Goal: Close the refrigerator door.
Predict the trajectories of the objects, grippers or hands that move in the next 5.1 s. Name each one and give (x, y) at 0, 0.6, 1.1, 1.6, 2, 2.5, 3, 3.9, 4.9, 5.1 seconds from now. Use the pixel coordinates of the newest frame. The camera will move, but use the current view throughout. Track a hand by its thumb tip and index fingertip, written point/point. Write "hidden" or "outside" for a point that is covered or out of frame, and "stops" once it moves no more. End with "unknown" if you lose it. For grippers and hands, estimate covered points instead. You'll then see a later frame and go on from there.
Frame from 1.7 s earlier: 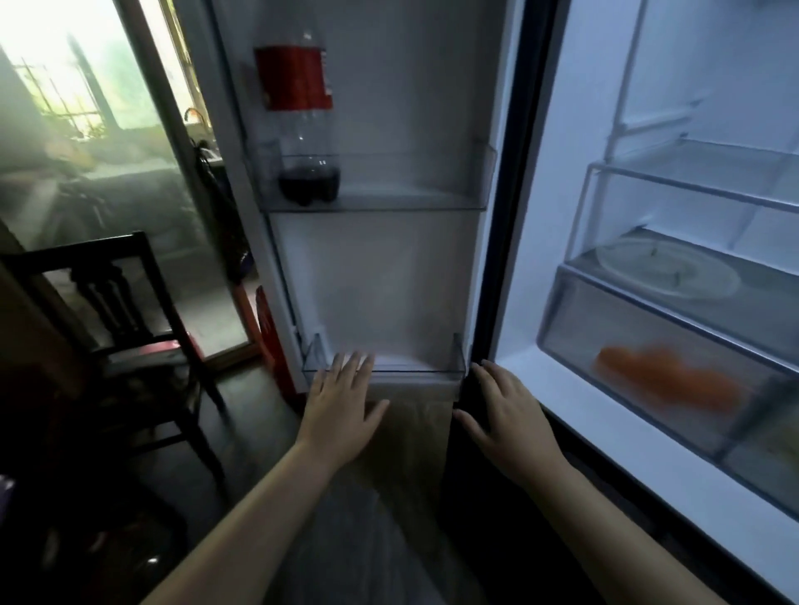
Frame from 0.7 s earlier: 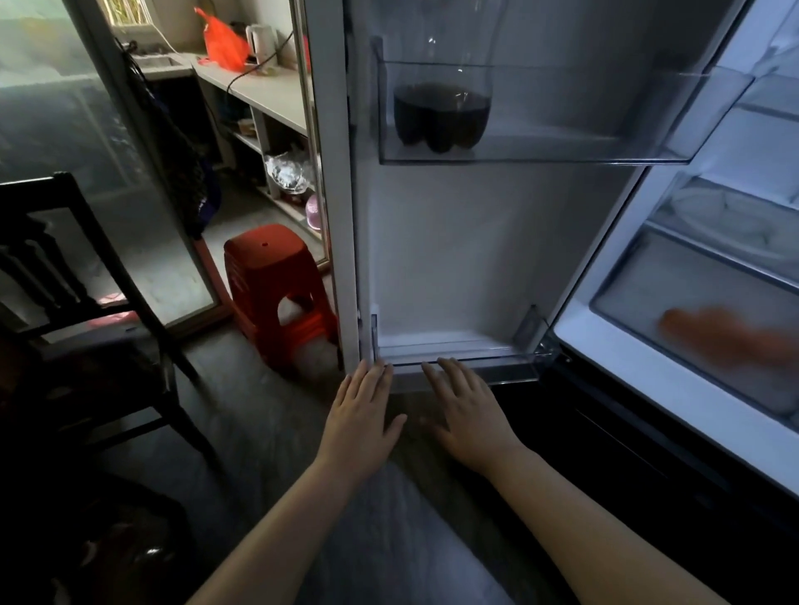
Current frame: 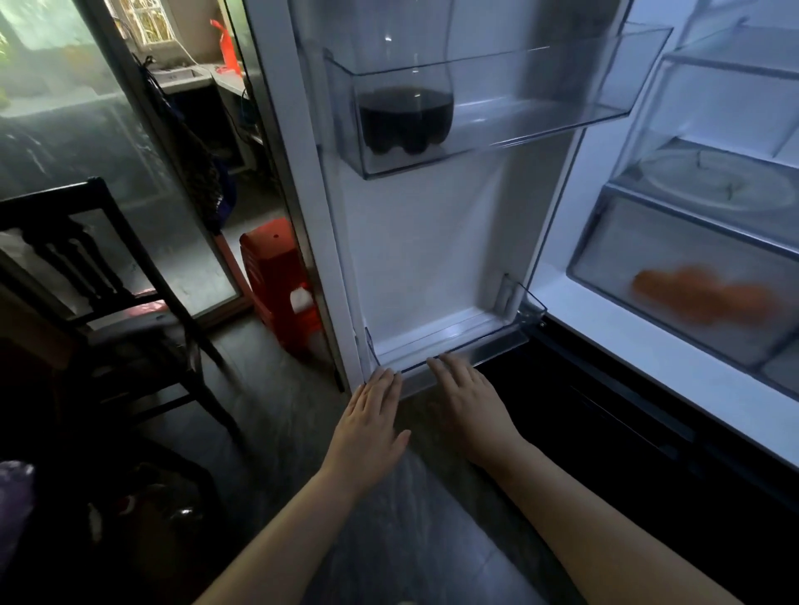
black refrigerator door: (424, 181) (476, 212) (547, 255) (786, 296) outside outside outside outside outside outside
left hand: (412, 425)/(396, 368) (472, 481)/(462, 420) (574, 531)/(562, 462) (627, 535)/(660, 470) (680, 514)/(711, 442) (702, 450)/(735, 366) (712, 411)/(745, 347) (745, 350)/outside outside outside
right hand: (428, 405)/(434, 361) (483, 480)/(474, 428) (580, 499)/(575, 438) (716, 535)/(720, 471) (730, 510)/(735, 444) (758, 471)/outside (753, 424)/outside outside outside outside

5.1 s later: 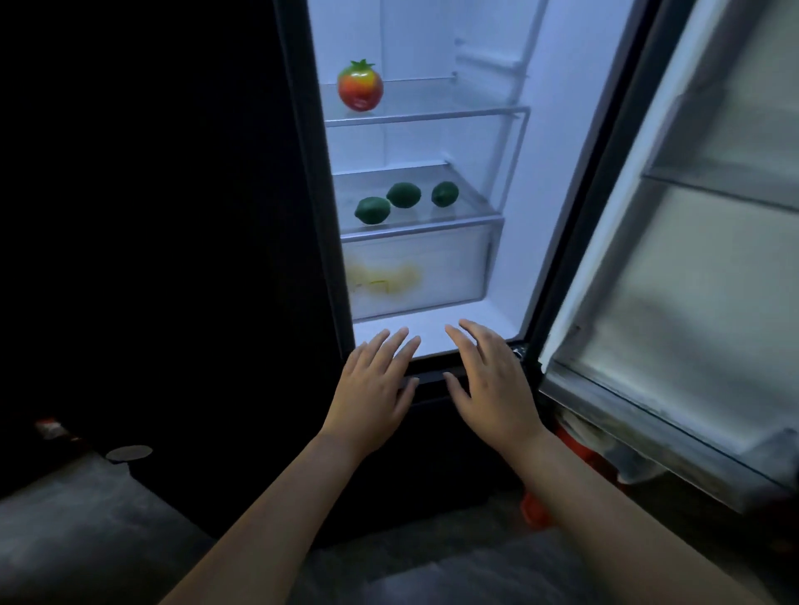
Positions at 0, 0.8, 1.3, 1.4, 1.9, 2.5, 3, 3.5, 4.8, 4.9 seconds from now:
black refrigerator door: (693, 268) (693, 268) (698, 283) (697, 284) (732, 298) (718, 310) (705, 298) (683, 256) (529, 169) (530, 161)
left hand: (412, 379)/(412, 342) (751, 506)/(742, 442) (756, 526)/(735, 454) (755, 531)/(730, 457) (675, 539)/(663, 466) (549, 519)/(556, 454) (510, 549)/(539, 476) (522, 553)/(581, 497) (356, 406)/(375, 345) (360, 396)/(379, 339)
right hand: (450, 374)/(452, 329) (750, 514)/(771, 457) (737, 534)/(764, 468) (731, 541)/(756, 472) (645, 554)/(695, 492) (527, 545)/(575, 484) (554, 570)/(609, 517) (563, 548)/(604, 494) (379, 398)/(398, 348) (393, 397)/(404, 349)

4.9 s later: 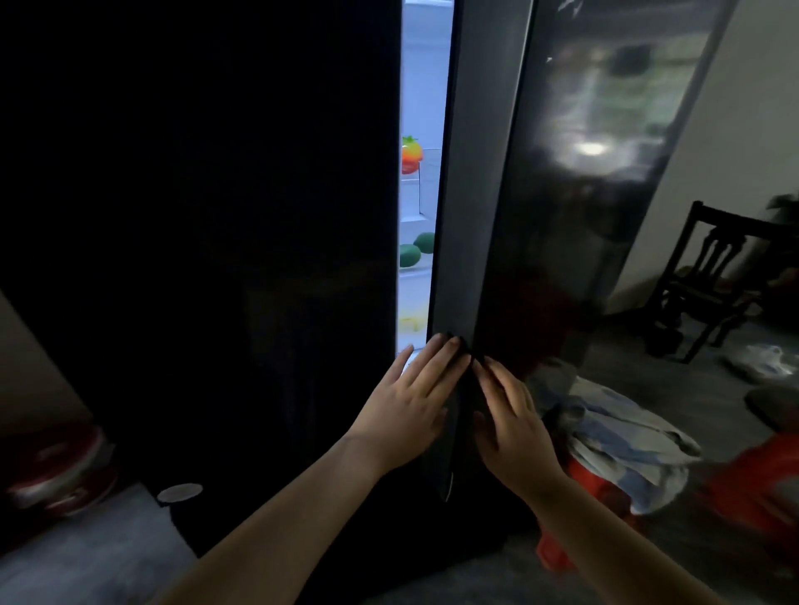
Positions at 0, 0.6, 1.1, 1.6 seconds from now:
black refrigerator door: (549, 212) (570, 197) (550, 167) (538, 158)
left hand: (441, 406)/(458, 353) (474, 382)/(478, 336) (436, 364)/(434, 313) (416, 328)/(420, 273)
right hand: (475, 404)/(477, 362) (510, 383)/(510, 334) (484, 371)/(473, 318) (471, 354)/(447, 298)

